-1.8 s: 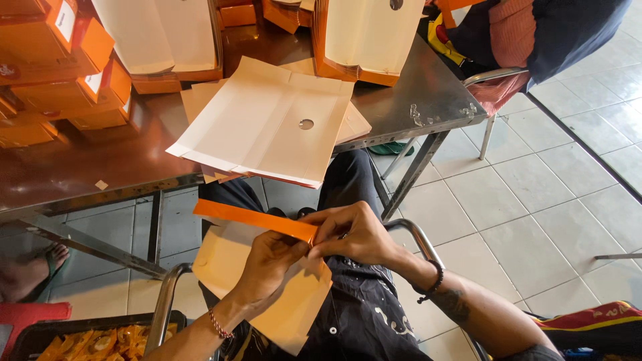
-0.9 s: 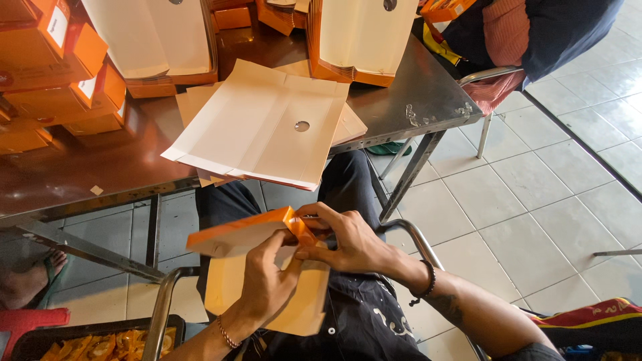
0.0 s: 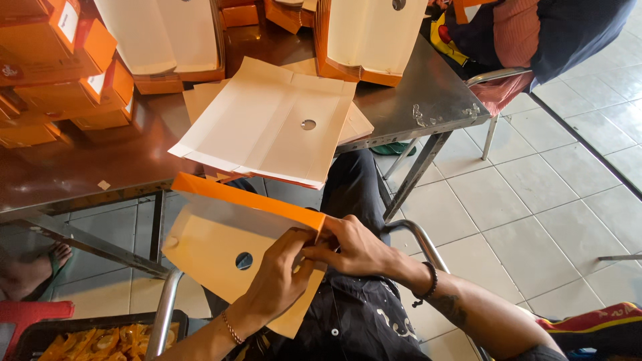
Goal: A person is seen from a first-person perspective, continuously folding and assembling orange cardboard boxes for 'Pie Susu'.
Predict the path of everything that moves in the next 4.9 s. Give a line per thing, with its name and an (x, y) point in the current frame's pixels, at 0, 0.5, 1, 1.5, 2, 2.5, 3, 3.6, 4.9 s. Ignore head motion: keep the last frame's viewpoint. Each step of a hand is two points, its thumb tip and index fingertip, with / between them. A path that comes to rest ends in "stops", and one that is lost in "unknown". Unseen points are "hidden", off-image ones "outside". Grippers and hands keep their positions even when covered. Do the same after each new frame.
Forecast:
orange Pie Susu cardboard box: (249, 251) (252, 259) (258, 267) (264, 275) (265, 276) (259, 271) (257, 255) (259, 254) (253, 257)
left hand: (317, 261)/(323, 244) (322, 258)/(315, 247) (308, 241)/(312, 252) (306, 243)/(314, 251) (308, 251)/(314, 258) (315, 249)/(310, 263) (311, 243)/(314, 260) (309, 242)/(310, 260) (316, 250)/(312, 252)
right hand: (303, 259)/(309, 244) (312, 229)/(305, 229) (313, 235)/(301, 226) (314, 239)/(310, 233) (312, 250)/(306, 241) (310, 262)/(309, 253) (309, 251)/(310, 234) (305, 253)/(311, 247) (310, 238)/(321, 235)

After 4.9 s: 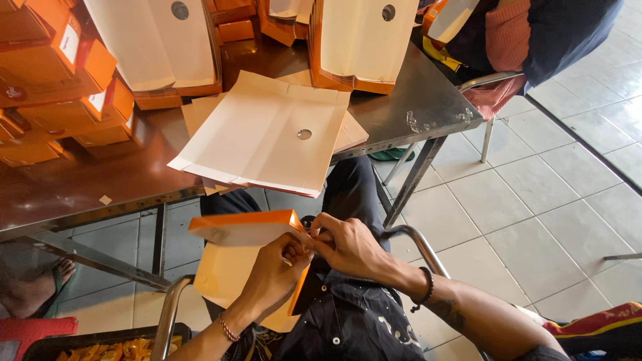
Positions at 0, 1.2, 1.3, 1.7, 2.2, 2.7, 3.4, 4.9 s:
orange Pie Susu cardboard box: (251, 265) (262, 284) (263, 283) (253, 279) (253, 275) (254, 276) (261, 267) (252, 250)
left hand: (313, 255)/(309, 258) (305, 248)/(312, 253) (303, 247)/(310, 253) (302, 257)/(309, 267) (307, 257)/(311, 263) (308, 272)/(303, 279) (320, 272)/(310, 283) (311, 280)/(310, 270)
right hand: (306, 244)/(317, 241) (307, 247)/(311, 247) (307, 249)/(308, 249) (310, 267)/(311, 263) (310, 266)/(311, 257) (309, 273)/(312, 264) (311, 270)/(326, 251) (311, 308)/(286, 224)

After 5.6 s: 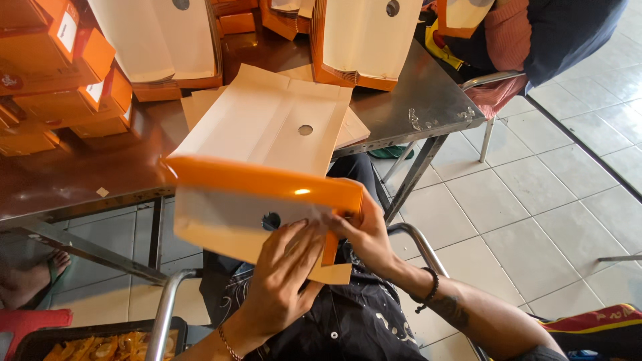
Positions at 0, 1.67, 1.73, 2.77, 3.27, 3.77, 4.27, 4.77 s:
orange Pie Susu cardboard box: (266, 213) (211, 196) (217, 183) (187, 237) (202, 222) (204, 227) (214, 251) (205, 254)
left hand: (325, 280)/(321, 242) (291, 270)/(285, 283) (296, 257)/(274, 281) (232, 272)/(242, 272) (263, 252)/(276, 249) (262, 268)/(269, 270) (241, 271)/(260, 262) (233, 274)/(246, 266)
right hand: (332, 224)/(334, 196) (313, 260)/(327, 248) (316, 251)/(323, 249) (317, 247)/(310, 239) (311, 262)/(310, 255) (313, 261)/(309, 254) (312, 262)/(313, 251) (313, 266)/(312, 257)

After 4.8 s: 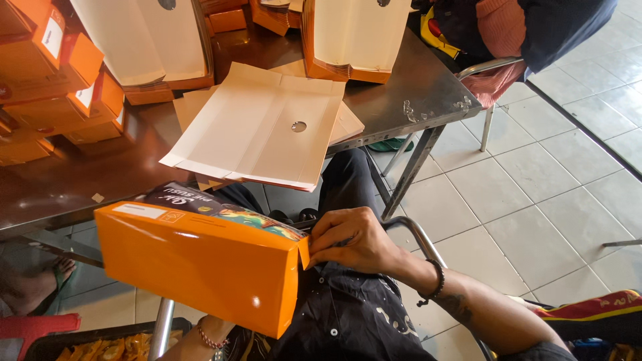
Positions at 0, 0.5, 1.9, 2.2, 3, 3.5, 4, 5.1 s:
orange Pie Susu cardboard box: (203, 256) (206, 250) (221, 293) (231, 278) (252, 221) (246, 245) (240, 269) (289, 218)
left hand: (233, 274)/(246, 266) (266, 290)/(254, 301) (294, 266)/(290, 278) (313, 264)/(307, 236) (255, 235)/(252, 219) (291, 238)/(292, 258) (305, 252)/(310, 264) (238, 225)/(248, 212)
right hand: (309, 265)/(308, 256) (311, 246)/(316, 245) (302, 281)/(320, 259) (319, 229)/(300, 211) (308, 292)/(289, 232) (303, 263)/(293, 214) (305, 261)/(287, 224) (316, 244)/(336, 172)

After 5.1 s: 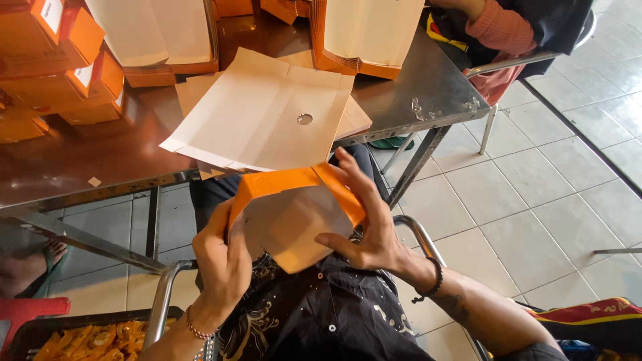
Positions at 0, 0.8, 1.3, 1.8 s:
orange Pie Susu cardboard box: (293, 213) (269, 220) (334, 262) (320, 254)
left hand: (239, 218)/(250, 204) (304, 282)/(289, 226) (345, 316)/(294, 234) (343, 317)/(306, 241)
right hand: (320, 240)/(343, 167) (342, 233)/(364, 197) (329, 264)/(311, 247) (300, 276)/(302, 241)

